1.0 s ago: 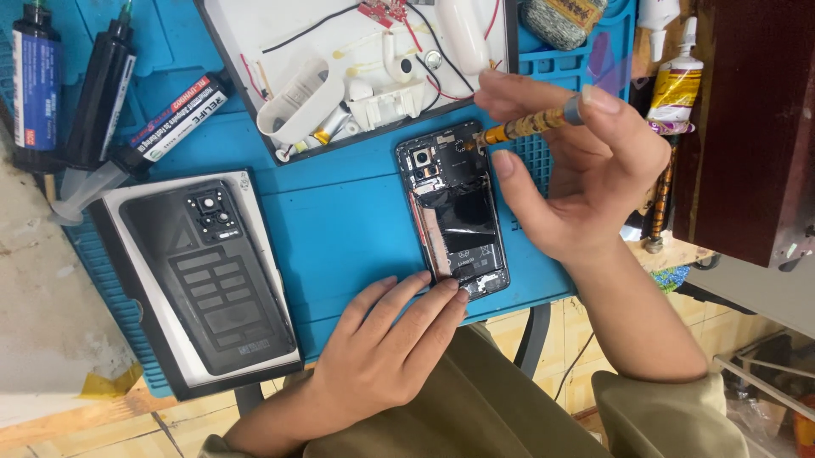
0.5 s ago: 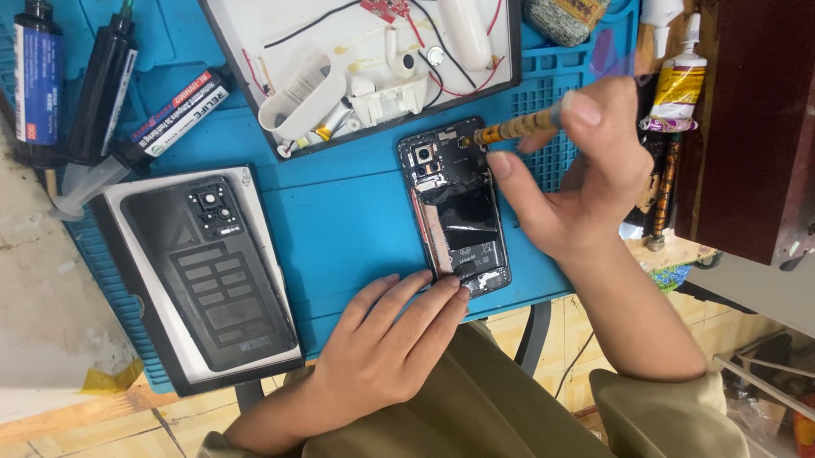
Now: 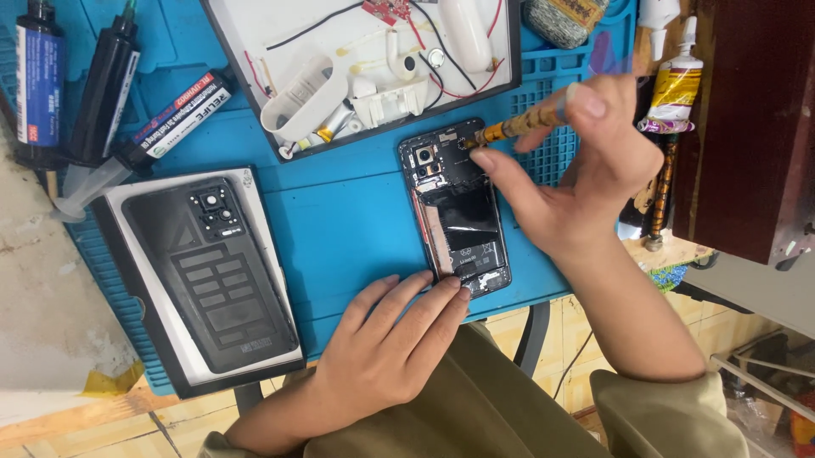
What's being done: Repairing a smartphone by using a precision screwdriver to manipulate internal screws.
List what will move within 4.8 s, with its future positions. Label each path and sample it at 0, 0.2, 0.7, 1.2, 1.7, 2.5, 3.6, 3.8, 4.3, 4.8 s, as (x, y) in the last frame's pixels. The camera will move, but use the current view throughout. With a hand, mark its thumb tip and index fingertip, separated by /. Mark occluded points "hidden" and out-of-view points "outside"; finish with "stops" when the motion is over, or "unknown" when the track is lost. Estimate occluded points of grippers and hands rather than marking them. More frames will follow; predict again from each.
orange patterned precision screwdriver: (522, 125) (524, 133) (514, 125) (520, 125) (538, 94) (484, 130) (482, 131) (487, 123) (493, 113) (657, 170)
right hand: (480, 142)/(569, 94) (487, 142)/(569, 107) (467, 151)/(557, 103) (473, 139)/(572, 108) (487, 113)/(622, 48) (439, 137)/(535, 123) (457, 148)/(515, 110) (450, 147)/(536, 100) (465, 140)/(543, 86) (557, 198)/(690, 177)

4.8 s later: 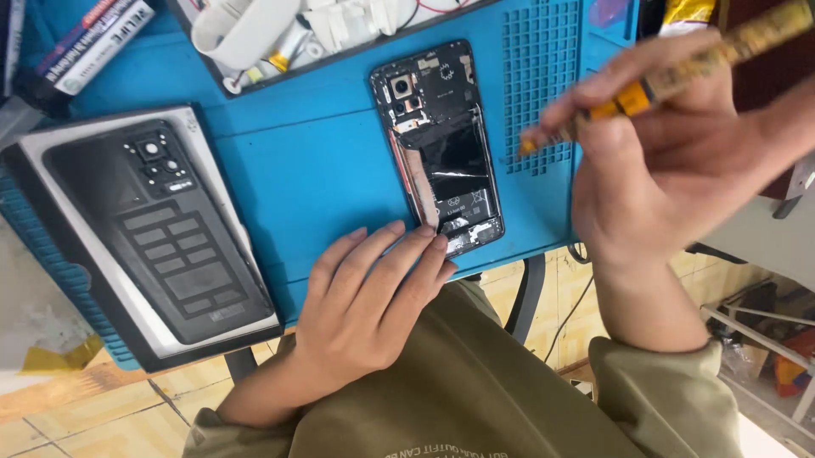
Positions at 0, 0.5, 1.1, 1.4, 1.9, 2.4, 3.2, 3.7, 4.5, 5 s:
orange patterned precision screwdriver: (675, 79) (584, 228) (562, 217) (556, 216) (550, 250) (535, 308) (538, 301) (541, 310) (597, 268) (573, 243)
left hand: (450, 263)/(443, 244) (443, 270)/(445, 264) (446, 270)/(443, 266) (446, 270)/(442, 268) (445, 271)/(439, 266) (451, 266)/(434, 273) (437, 267)/(445, 260) (451, 264)/(449, 249) (441, 259)/(453, 245) (455, 257)/(460, 255)
right hand: (552, 130)/(721, 77) (527, 222)/(659, 203) (512, 214)/(637, 188) (507, 216)/(623, 187) (510, 246)/(610, 254) (476, 307)/(504, 263) (575, 334)/(575, 263) (509, 288)/(532, 290) (545, 259)/(571, 246) (535, 233)/(649, 257)

